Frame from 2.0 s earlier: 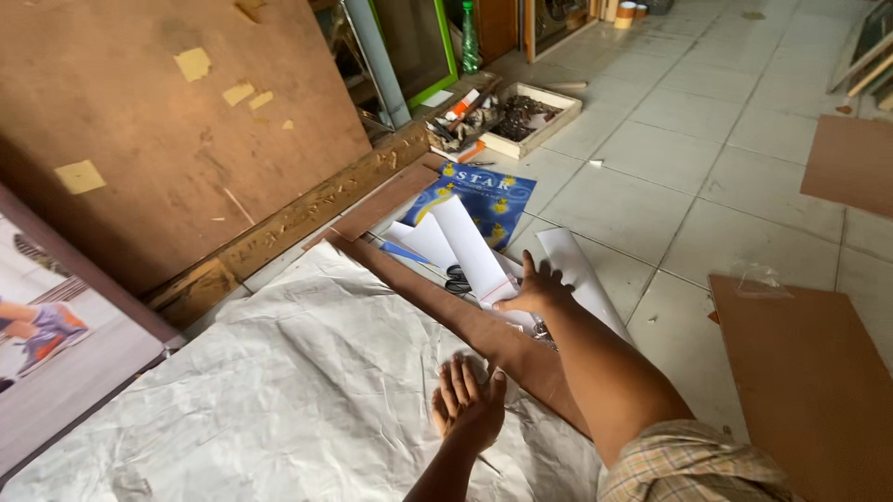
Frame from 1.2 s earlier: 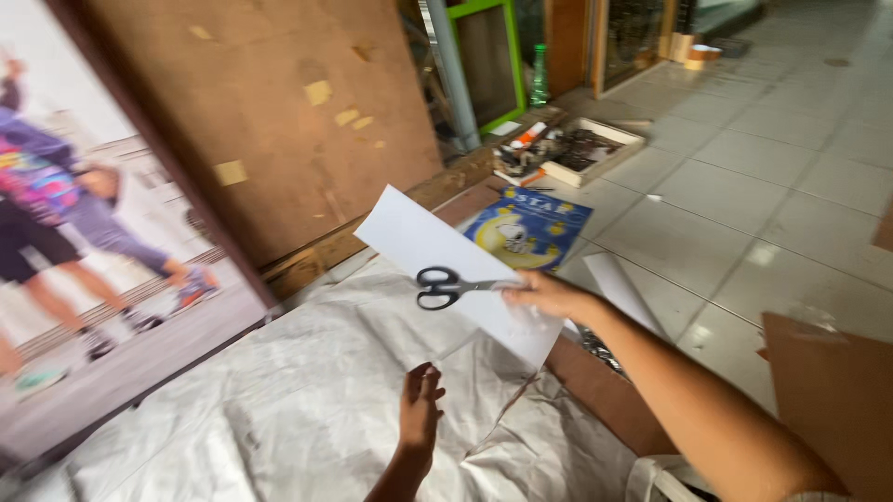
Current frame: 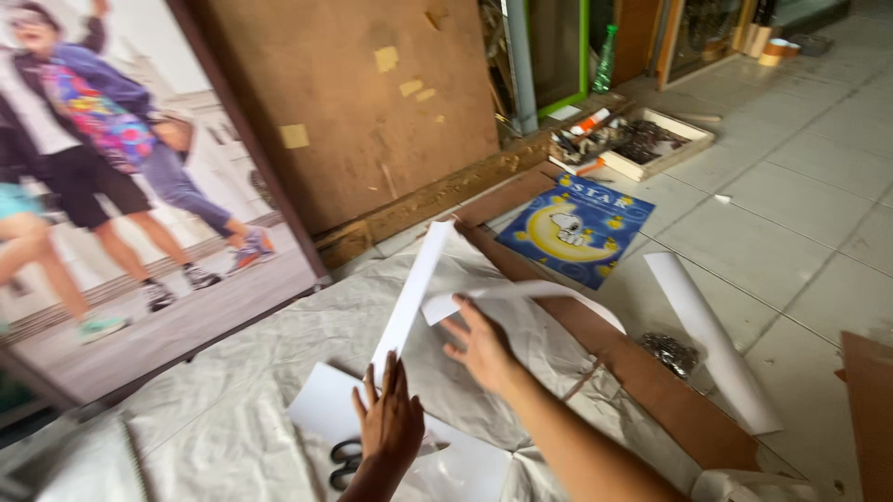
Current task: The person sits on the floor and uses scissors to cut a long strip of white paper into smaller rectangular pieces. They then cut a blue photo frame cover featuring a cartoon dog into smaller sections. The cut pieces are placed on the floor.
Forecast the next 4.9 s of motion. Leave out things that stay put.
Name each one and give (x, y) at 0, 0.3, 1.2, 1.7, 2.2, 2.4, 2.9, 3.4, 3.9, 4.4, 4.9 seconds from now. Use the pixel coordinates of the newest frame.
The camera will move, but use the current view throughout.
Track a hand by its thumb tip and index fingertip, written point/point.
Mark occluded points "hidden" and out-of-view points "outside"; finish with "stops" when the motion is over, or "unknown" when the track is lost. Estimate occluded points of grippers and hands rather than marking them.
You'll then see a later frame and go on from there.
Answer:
blue cartoon dog photo frame cover: (575, 229) (575, 229) (575, 229) (575, 229) (575, 229) (575, 229) (575, 229) (575, 229) (575, 229) (563, 240) outside
narrow white paper strip: (412, 300) (313, 460) (321, 444) stops
long white paper strip: (533, 290) (533, 290) (593, 259) (584, 250) (581, 239) (575, 234) (631, 195) (385, 392) (353, 426) stops
left hand: (414, 401)/(398, 360) outside (532, 423)/(535, 376) (462, 425)/(464, 385) (563, 355)/(542, 331) (564, 346)/(539, 339) (510, 300)/(504, 293) (423, 358)/(400, 341) (570, 345)/(561, 318) (532, 323)/(546, 326) outside
right hand: (464, 304)/(453, 294) (380, 452)/(373, 447) (591, 306)/(599, 318) (584, 288)/(589, 290) (561, 279)/(617, 259) (585, 266)/(578, 265) (627, 209)/(646, 211) (425, 391)/(425, 406) (588, 276)/(583, 257) (557, 282)/(553, 278) outside

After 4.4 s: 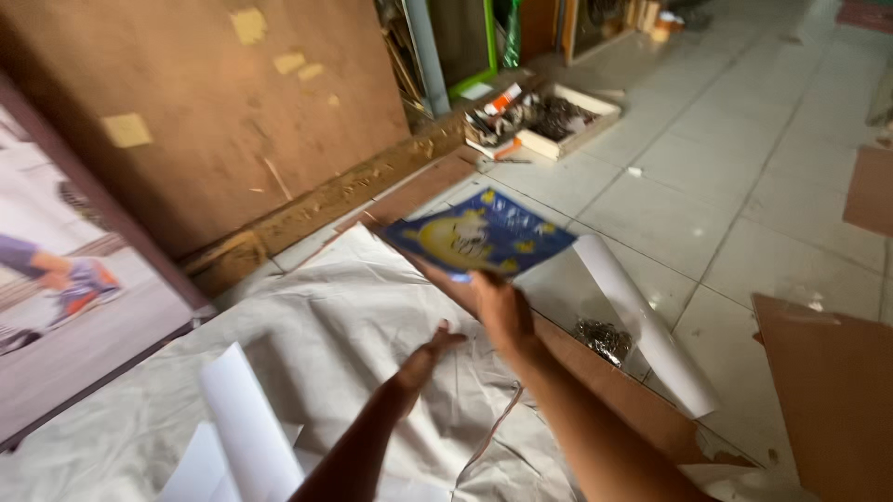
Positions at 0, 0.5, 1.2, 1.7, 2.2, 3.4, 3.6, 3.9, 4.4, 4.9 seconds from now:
blue cartoon dog photo frame cover: (479, 234) outside outside outside outside outside outside stops
curled glossy white paper strip: (643, 323) (643, 323) (643, 323) (643, 323) (643, 323) (643, 323) (643, 323) (643, 323) (631, 308) (565, 338)
left hand: (453, 334)/(470, 332) outside outside outside outside outside outside outside (587, 489)/(568, 429) outside
right hand: (477, 281)/(472, 277) outside outside outside outside outside outside outside (659, 387)/(705, 365) (508, 373)/(517, 362)

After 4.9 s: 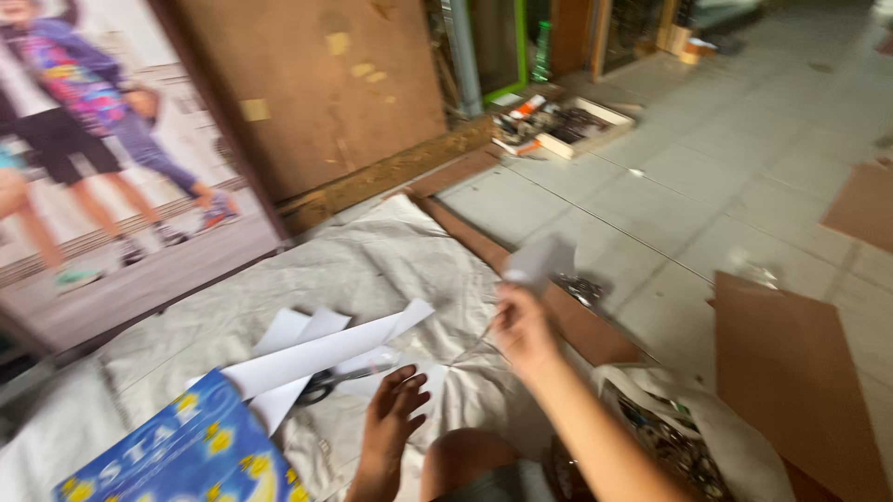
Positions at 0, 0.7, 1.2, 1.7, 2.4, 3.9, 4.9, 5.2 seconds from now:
long white paper strip: (321, 353) (321, 353) (229, 454) outside outside outside (179, 484) outside
curled glossy white paper strip: (537, 265) outside hidden hidden hidden hidden outside outside
left hand: (414, 383)/(415, 372) outside outside outside outside outside outside outside
right hand: (500, 290)/(507, 286) (327, 364)/(335, 356) (244, 487)/(240, 473) outside outside outside (277, 468)/(279, 461) outside

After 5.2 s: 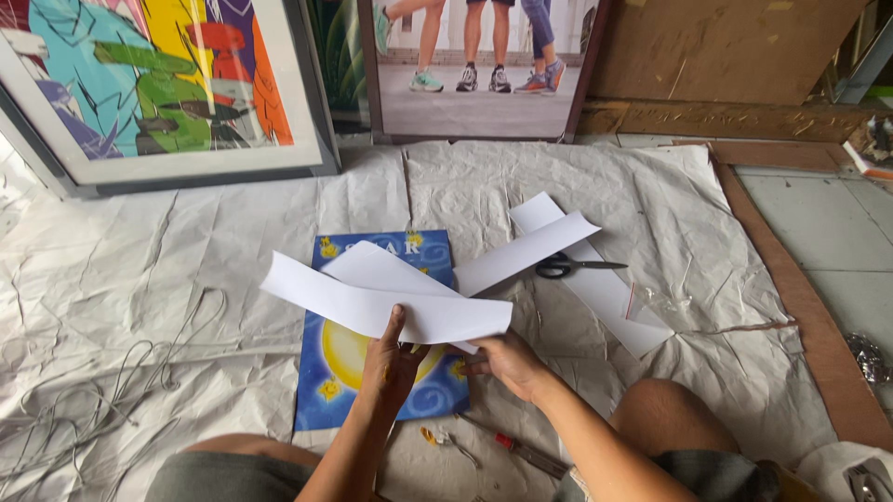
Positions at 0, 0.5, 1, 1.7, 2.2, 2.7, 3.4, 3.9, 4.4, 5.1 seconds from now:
black-handled scissors: (575, 265) (575, 265) (575, 265) (575, 265) (575, 265) (575, 265) (575, 265) (577, 284) (589, 323) (567, 337)
long white paper strip: (398, 279) (394, 287) (417, 300) (345, 296) (375, 327) (407, 344) (408, 337) (416, 335) (417, 338) (412, 331)
curled glossy white paper strip: (385, 308) (346, 319) (360, 307) (310, 305) (328, 387) (368, 380) (360, 370) (378, 363) (374, 368) (373, 360)
left hand: (401, 304)/(397, 306) (394, 314)/(368, 314) (401, 301)/(388, 294) (369, 291)/(379, 285) (454, 312)/(435, 277) (417, 341)/(414, 336) (424, 330)/(424, 324) (427, 328)/(428, 328) (427, 332)/(429, 334) (422, 324)/(425, 319)
right hand: (455, 330)/(458, 320) (493, 316)/(487, 311) (454, 350)/(457, 352) (458, 324)/(469, 322) (477, 318)/(475, 327) (480, 299)/(483, 297) (492, 289)/(497, 293) (562, 284)/(569, 303) (601, 331)/(609, 327) (570, 357)/(589, 345)

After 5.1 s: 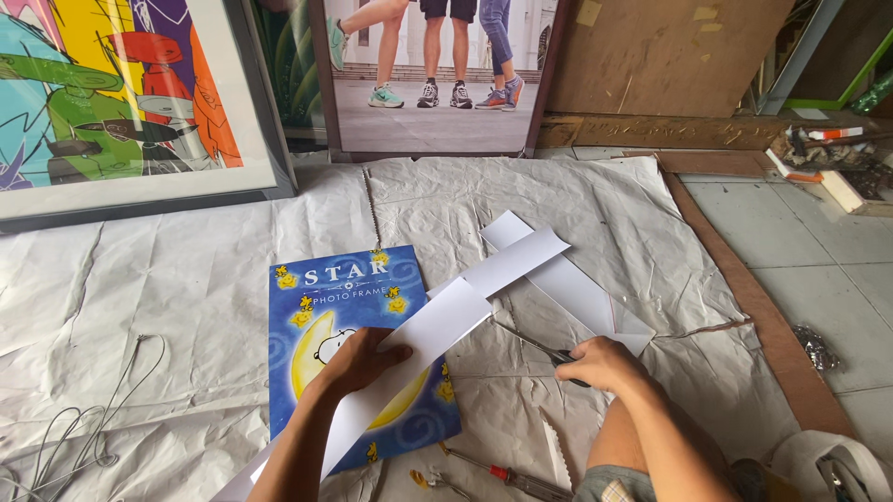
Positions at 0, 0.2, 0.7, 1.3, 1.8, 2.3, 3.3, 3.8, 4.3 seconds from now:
black-handled scissors: (550, 353) (523, 334) (470, 370) (452, 367) stops
long white paper strip: (392, 363) (390, 352) (358, 338) (376, 353) (378, 357) (377, 356) (375, 358) (362, 395) (360, 396)
curled glossy white paper strip: (352, 399) (350, 392) (329, 375) (342, 389) (345, 391) (344, 390) (342, 392) (326, 422) (323, 424)
left hand: (403, 354)/(405, 348) (396, 349)/(393, 351) (372, 323)/(368, 335) (396, 340)/(386, 354) (394, 341)/(389, 354) (393, 340)/(385, 353) (394, 342)/(385, 355) (410, 357)/(404, 367) (406, 358)/(394, 369)
right hand: (558, 375)/(572, 360) (523, 347)/(528, 351) (469, 401)/(476, 393) (445, 396)/(457, 386) (446, 394)/(459, 390) (448, 391)/(463, 384) (447, 397)/(472, 392) (450, 391)/(472, 393) (446, 394)/(463, 391)

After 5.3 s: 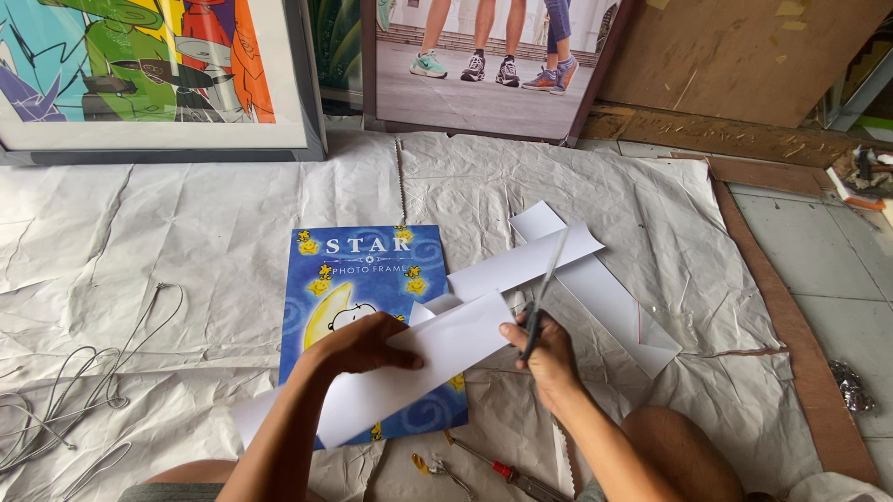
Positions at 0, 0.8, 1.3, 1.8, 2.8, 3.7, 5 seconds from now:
black-handled scissors: (539, 304) (485, 358) (479, 365) (474, 366) (480, 373) (498, 332) (516, 345)
long white paper strip: (412, 365) (410, 344) (412, 344) (410, 343) (388, 373) (410, 386) (415, 310)
curled glossy white paper strip: (363, 379) (365, 362) (367, 363) (366, 362) (338, 387) (331, 418) (339, 381)
left hand: (417, 366)/(406, 362) (412, 337)/(401, 344) (415, 336)/(398, 343) (414, 334)/(403, 343) (424, 344)/(400, 350) (448, 367)/(419, 366) (393, 339)/(389, 333)
right hand: (503, 330)/(515, 326) (474, 390)/(488, 389) (469, 400)/(485, 393) (465, 392)/(486, 397) (461, 398)/(491, 399) (466, 363)/(481, 356) (496, 360)/(495, 361)

